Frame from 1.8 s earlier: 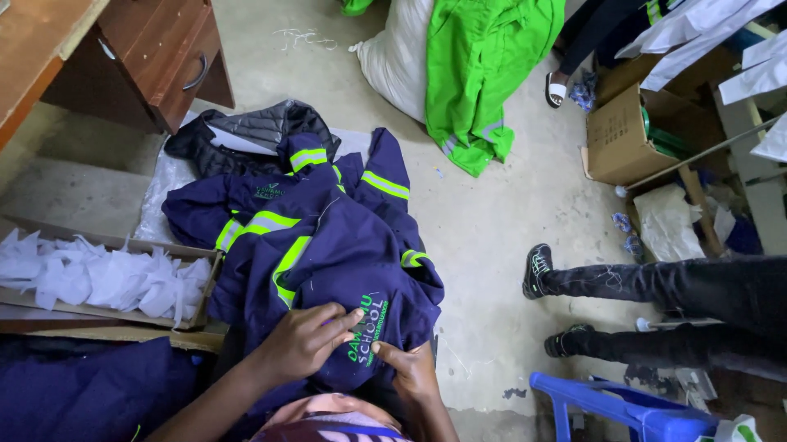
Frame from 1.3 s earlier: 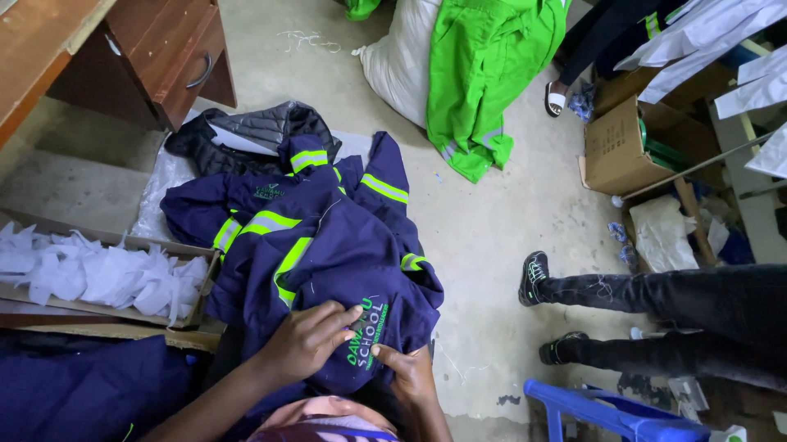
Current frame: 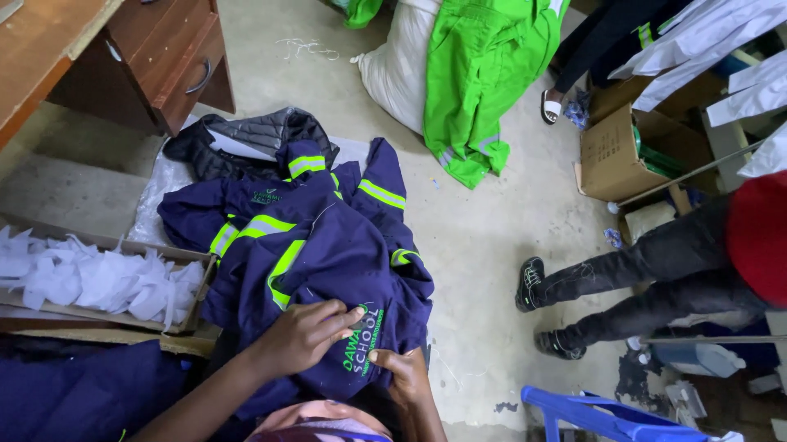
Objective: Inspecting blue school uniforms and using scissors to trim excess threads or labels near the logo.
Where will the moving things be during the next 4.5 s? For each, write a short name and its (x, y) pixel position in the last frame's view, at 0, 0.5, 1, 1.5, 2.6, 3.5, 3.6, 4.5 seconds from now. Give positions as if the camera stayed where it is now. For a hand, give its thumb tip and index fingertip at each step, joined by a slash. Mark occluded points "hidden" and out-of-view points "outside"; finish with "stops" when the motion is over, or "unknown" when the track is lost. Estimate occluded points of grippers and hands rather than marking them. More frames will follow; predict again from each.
right hand: (369, 355)/(379, 308) (367, 357)/(378, 310) (366, 354)/(374, 314) (373, 353)/(375, 311) (370, 357)/(369, 319) (371, 357)/(368, 320) (370, 358)/(368, 320) (363, 351)/(380, 311)

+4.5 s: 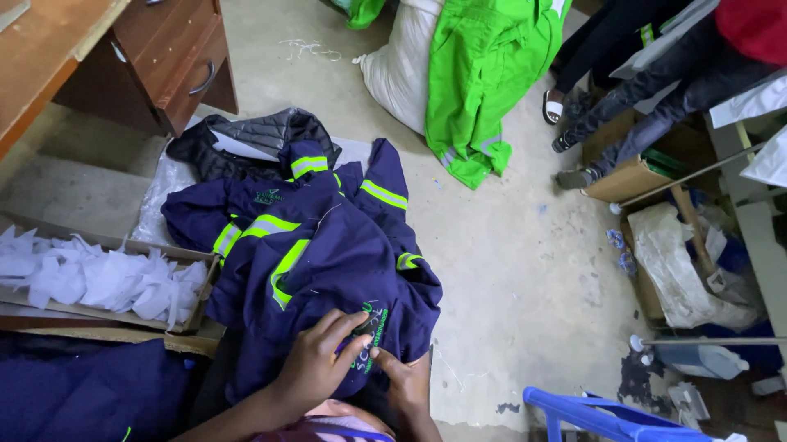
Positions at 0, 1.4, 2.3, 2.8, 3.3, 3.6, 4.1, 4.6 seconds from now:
navy school jacket with green logo and reflective stripes: (337, 287) (335, 289) (337, 287) (337, 284) (334, 284) (342, 282) (339, 278) (342, 270)
small purple thread snips: (359, 329) (371, 324) (343, 312) (357, 320) (358, 315) (338, 311) hidden hidden
left hand: (366, 337)/(367, 317) (374, 335)/(371, 313) (349, 320)/(347, 298) (360, 328)/(359, 309) (361, 325)/(361, 306) (360, 320)/(356, 285) (357, 260)/(384, 233) (336, 243)/(342, 213)
right hand: (370, 350)/(386, 310) (364, 348)/(386, 311) (372, 351)/(389, 307) (372, 354)/(366, 318) (369, 353)/(367, 313) (406, 313)/(388, 297) (401, 292)/(373, 281) (394, 315)/(399, 293)

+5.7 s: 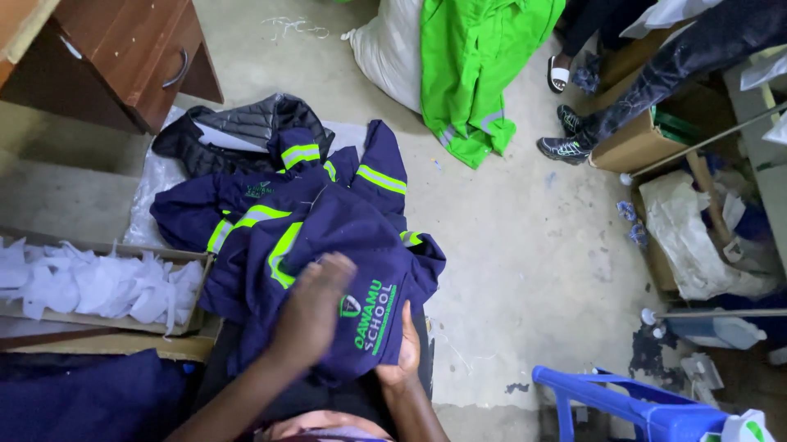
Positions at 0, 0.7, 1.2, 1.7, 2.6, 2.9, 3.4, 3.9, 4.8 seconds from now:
navy school jacket with green logo and reflective stripes: (339, 273) (335, 274) (336, 274) (335, 274) (335, 275) (335, 278) (332, 276) (319, 271) (327, 279)
small purple thread snips: hidden (360, 329) (367, 328) (367, 326) (355, 318) (340, 331) (352, 323) (350, 317) (338, 326)
left hand: (332, 293)/(352, 267) (359, 341)/(368, 309) (367, 335)/(375, 313) (368, 331)/(377, 314) (361, 325)/(366, 303) (344, 336)/(350, 316) (355, 334)/(361, 311) (351, 327)/(362, 311) (353, 334)/(363, 307)
right hand: (399, 304)/(364, 295) (380, 327)/(387, 292) (384, 329)/(395, 289) (382, 330)/(391, 294) (388, 333)/(389, 301) (396, 331)/(376, 307) (391, 334)/(376, 310) (385, 335)/(387, 294) (378, 329)/(387, 290)

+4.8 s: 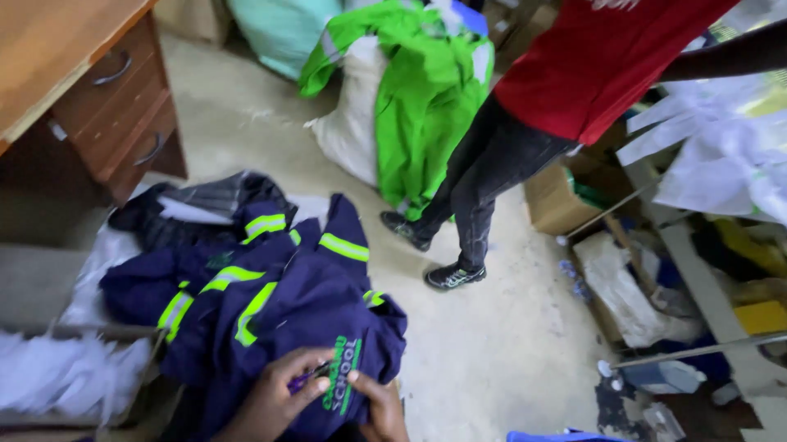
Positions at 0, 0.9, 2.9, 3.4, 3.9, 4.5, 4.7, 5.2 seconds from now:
navy school jacket with green logo and reflective stripes: (299, 331) (308, 338) (294, 344) (294, 343) (283, 330) (306, 329) (294, 331) (295, 334)
small purple thread snips: (310, 376) hidden hidden outside hidden hidden hidden hidden
purple lighter: hidden hidden hidden hidden outside (300, 392) stops
left hand: (325, 381)/(334, 354) (291, 352)/(302, 332) unknown
right hand: (348, 375)/(355, 340) (366, 354)/(365, 337) (364, 429)/(333, 434) (276, 382)/(261, 396) (346, 362)/(324, 348) (355, 367)/(355, 342) (336, 369)/(342, 331) (339, 373)/(345, 333)

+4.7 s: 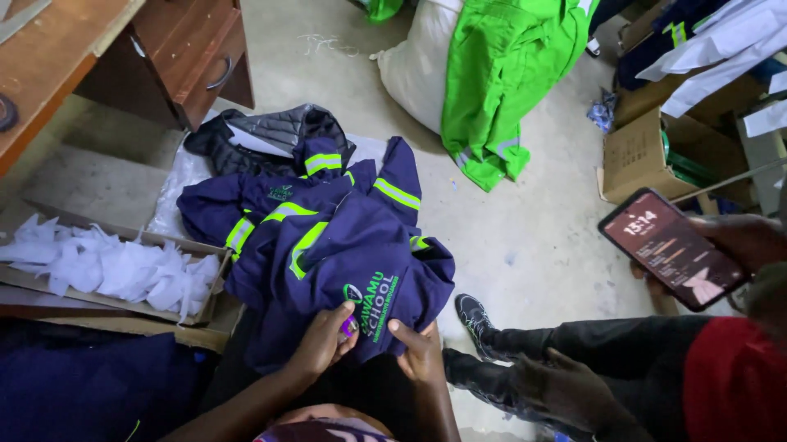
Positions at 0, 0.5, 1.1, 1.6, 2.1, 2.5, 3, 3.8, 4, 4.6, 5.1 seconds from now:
purple lighter: (348, 328) (349, 331) (360, 335) (362, 337) (355, 319) (355, 308) hidden hidden hidden hidden hidden
left hand: (349, 301)/(350, 346) (350, 309)/(348, 346) (356, 311)/(359, 346) (359, 312)/(361, 347) (353, 295)/(353, 332) (351, 285)/(352, 324) (361, 290)/(351, 319) (352, 313)/(349, 344) (340, 299)/(339, 336) (335, 292)/(328, 332) (337, 293)/(338, 328)
right hand: (389, 320)/(397, 283) (391, 324)/(400, 285) (391, 326)/(401, 285) (382, 332)/(390, 300) (378, 348)/(389, 311) (378, 350)/(386, 316) (378, 349)/(392, 311) (388, 342)/(398, 306) (386, 342)/(403, 299) (390, 343)/(410, 300) (386, 343)/(401, 299)

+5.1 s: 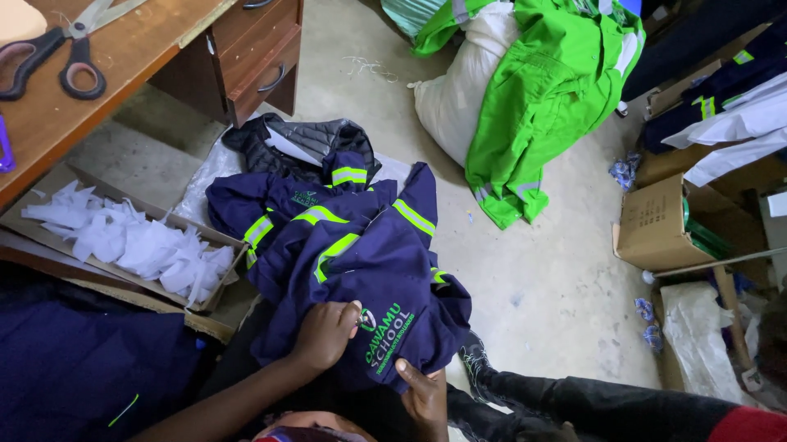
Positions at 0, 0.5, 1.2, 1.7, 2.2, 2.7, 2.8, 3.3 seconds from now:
purple lighter: hidden hidden hidden hidden hidden hidden (385, 308) (288, 225)
left hand: (356, 303)/(351, 338) (363, 302)/(355, 337) (357, 313)/(346, 334) (373, 338)/(358, 360) (383, 329)/(368, 348) (402, 293)/(383, 314) (395, 291)/(399, 328) (301, 229)/(305, 211)
right hand: (397, 360)/(416, 319) (398, 361)/(420, 322) (402, 357)/(420, 319) (405, 353)/(419, 317) (396, 359)/(408, 326) (397, 366)/(413, 333) (415, 358)/(407, 339) (429, 338)/(405, 316)

